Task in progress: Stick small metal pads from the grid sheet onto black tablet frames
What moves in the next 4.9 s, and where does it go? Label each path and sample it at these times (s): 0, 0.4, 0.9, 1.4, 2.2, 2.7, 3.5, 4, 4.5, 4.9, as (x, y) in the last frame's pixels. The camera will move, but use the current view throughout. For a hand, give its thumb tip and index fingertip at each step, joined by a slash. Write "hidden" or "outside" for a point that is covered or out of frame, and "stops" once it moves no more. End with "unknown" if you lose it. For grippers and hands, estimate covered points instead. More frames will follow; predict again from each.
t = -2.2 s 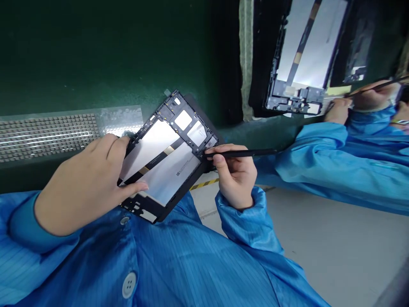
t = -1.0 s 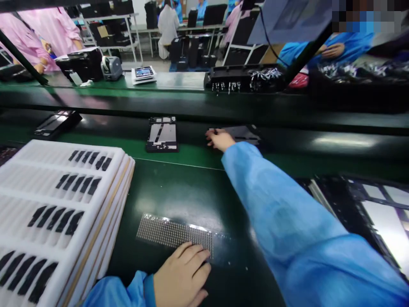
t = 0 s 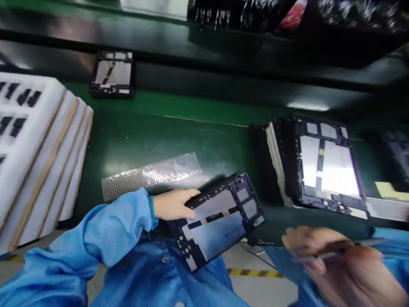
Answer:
black tweezers: (339, 248) (200, 152) (194, 157) (209, 201) (193, 159) (195, 159) (216, 215) (193, 161) (208, 160) (244, 194)
black tablet frame: (216, 221) (202, 213) stops
left hand: (207, 210)/(202, 200) (173, 179)/(172, 179) (172, 178)/(171, 178) (173, 173)/(173, 175) (171, 174)/(173, 176) (172, 174)/(172, 174) (173, 172)/(174, 173) (171, 175)/(174, 176) (171, 174)/(174, 174) (173, 172)/(173, 174)
right hand: (358, 240)/(311, 252) (186, 163)/(188, 158) (181, 168)/(180, 166) (197, 200)/(197, 195) (179, 170)/(181, 166) (181, 169)/(185, 166) (194, 213)/(192, 204) (177, 171)/(181, 168) (195, 168)/(196, 167) (221, 192)/(224, 188)

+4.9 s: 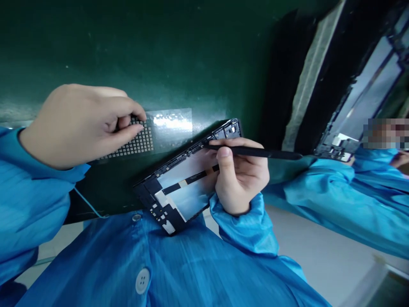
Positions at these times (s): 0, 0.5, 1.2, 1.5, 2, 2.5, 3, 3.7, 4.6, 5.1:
black tweezers: (254, 152) (228, 100) (251, 105) (266, 142) (233, 100) (179, 102) (227, 90) (281, 190) (301, 147) hidden
black tablet frame: (190, 177) (190, 177) (190, 177) (190, 177) (190, 177) (190, 177) (190, 177) (210, 152) (282, 62) hidden
left hand: (136, 122)/(138, 123) (135, 122)/(140, 121) (140, 129)/(140, 122) (144, 129)/(140, 121) (142, 132)/(140, 123) (138, 129)/(141, 126) (142, 131)/(144, 123) unknown
right hand: (217, 148)/(222, 142) (180, 128)/(183, 116) (213, 115)/(211, 115) (229, 141)/(231, 138) (184, 127)/(185, 119) (150, 128)/(148, 123) (183, 124)/(182, 118) (251, 184)/(255, 182) (246, 124)/(264, 84) unknown

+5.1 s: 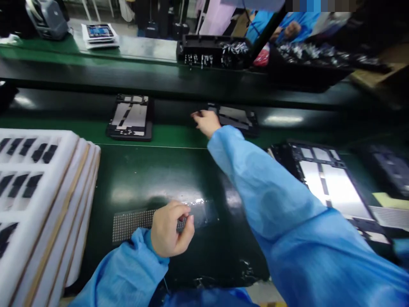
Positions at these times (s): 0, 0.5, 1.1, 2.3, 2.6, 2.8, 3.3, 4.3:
black tweezers: hidden hidden (350, 297) (209, 205) (241, 261) (239, 270) (214, 212) (246, 266)
black tablet frame: (234, 118) (223, 117) (245, 275) (226, 266) stops
left hand: (199, 227)/(194, 209) (215, 189)/(209, 183) (240, 259)/(226, 247) (186, 215)/(186, 211) (186, 215)/(186, 209) (186, 215)/(186, 209) (185, 213)/(186, 209) (198, 215)/(188, 210)
right hand: (191, 112)/(193, 113) (230, 126)/(226, 133) (349, 298)/(312, 282) (198, 217)/(198, 214) (225, 258)/(221, 250) (217, 268)/(214, 260) (203, 223)/(201, 219) (221, 262)/(220, 253)

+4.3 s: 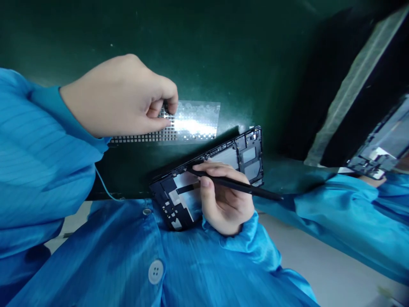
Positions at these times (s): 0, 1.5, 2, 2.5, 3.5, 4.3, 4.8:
black tweezers: (235, 185) (286, 158) (245, 115) (215, 112) (309, 119) (329, 138) (299, 203)
black tablet frame: (207, 177) (207, 177) (207, 177) (207, 177) (207, 177) (207, 177) (224, 178)
left hand: (186, 113)/(167, 114) (183, 115)/(165, 113) (180, 115)/(165, 115) (177, 118)/(165, 115) (183, 119)/(167, 116) (203, 146)/(168, 128) (200, 200)/(182, 156)
right hand: (198, 177)/(204, 170) (245, 153)/(249, 146) (204, 138)/(198, 129) (183, 129)/(180, 126) (228, 133)/(225, 122) (295, 143)/(285, 141) (269, 193)/(272, 190)

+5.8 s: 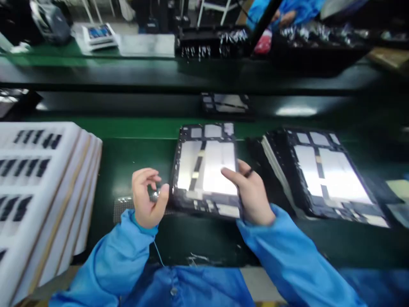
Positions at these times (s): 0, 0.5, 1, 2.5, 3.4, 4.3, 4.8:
black tweezers: (248, 173) hidden hidden (199, 181) (217, 238) (225, 204) (225, 242)
black tablet frame: (206, 171) (118, 104) (118, 104) hidden hidden hidden hidden
black tablet frame: (226, 103) (226, 103) hidden (212, 247) stops
left hand: (170, 189)/(161, 170) (165, 189)/(160, 180) (178, 183)/(176, 177) (178, 196)/(178, 198) stops
right hand: (217, 166)/(222, 162) (186, 95)/(190, 98) unknown

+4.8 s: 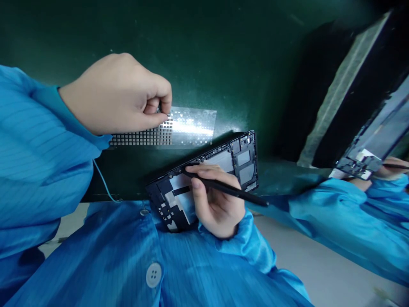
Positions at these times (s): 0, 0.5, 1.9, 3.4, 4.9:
black tweezers: (225, 188) (211, 88) (230, 96) (269, 116) (291, 207)
black tablet frame: (203, 181) (203, 181) (203, 181) (203, 181) (232, 182)
left hand: (164, 113)/(157, 116) (160, 114)/(160, 117) (174, 105)/(160, 113) (174, 104)/(159, 112) (193, 189)/(181, 160)
right hand: (193, 183)/(197, 177) (176, 107)/(180, 102) (191, 124)/(194, 114) (211, 133)/(215, 123) (255, 197)/(265, 194)

